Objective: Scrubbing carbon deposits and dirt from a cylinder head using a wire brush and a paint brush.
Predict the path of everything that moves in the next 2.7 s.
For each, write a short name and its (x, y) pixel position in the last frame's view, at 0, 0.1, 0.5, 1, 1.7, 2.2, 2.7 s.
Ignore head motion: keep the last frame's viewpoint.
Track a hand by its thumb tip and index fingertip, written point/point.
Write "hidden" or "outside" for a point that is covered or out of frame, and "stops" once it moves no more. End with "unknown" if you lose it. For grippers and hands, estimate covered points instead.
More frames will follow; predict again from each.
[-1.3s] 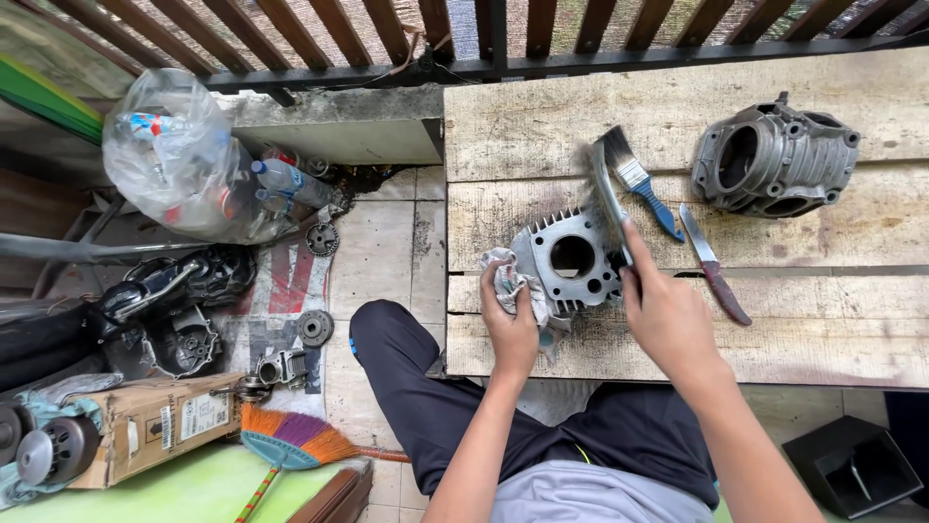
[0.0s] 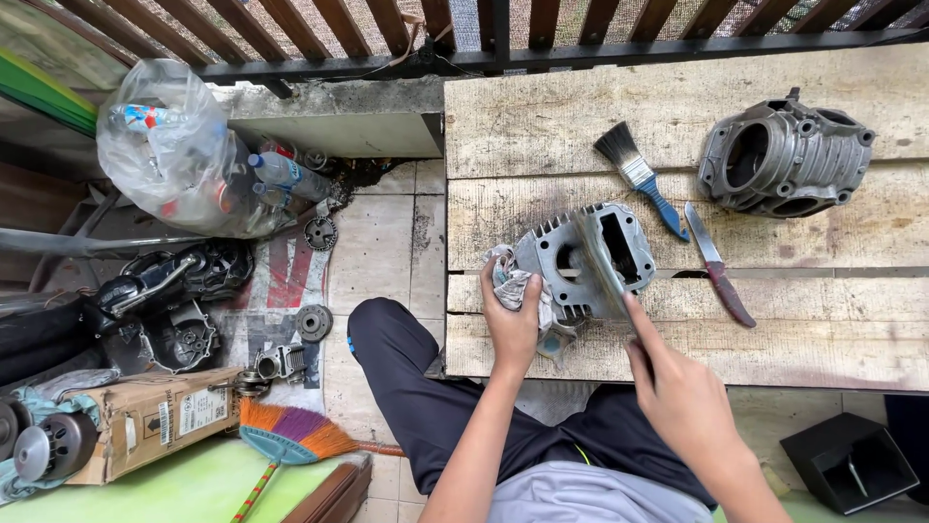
wire brush: (607, 273) (614, 289) (560, 214) (589, 296) (592, 312) (538, 212) (601, 282)
right hand: (631, 348)/(625, 293) (639, 367)/(635, 312) (589, 283)/(582, 230) (621, 370)/(618, 309) (626, 391)/(624, 332) (567, 282)/(555, 229) (629, 365)/(629, 303)

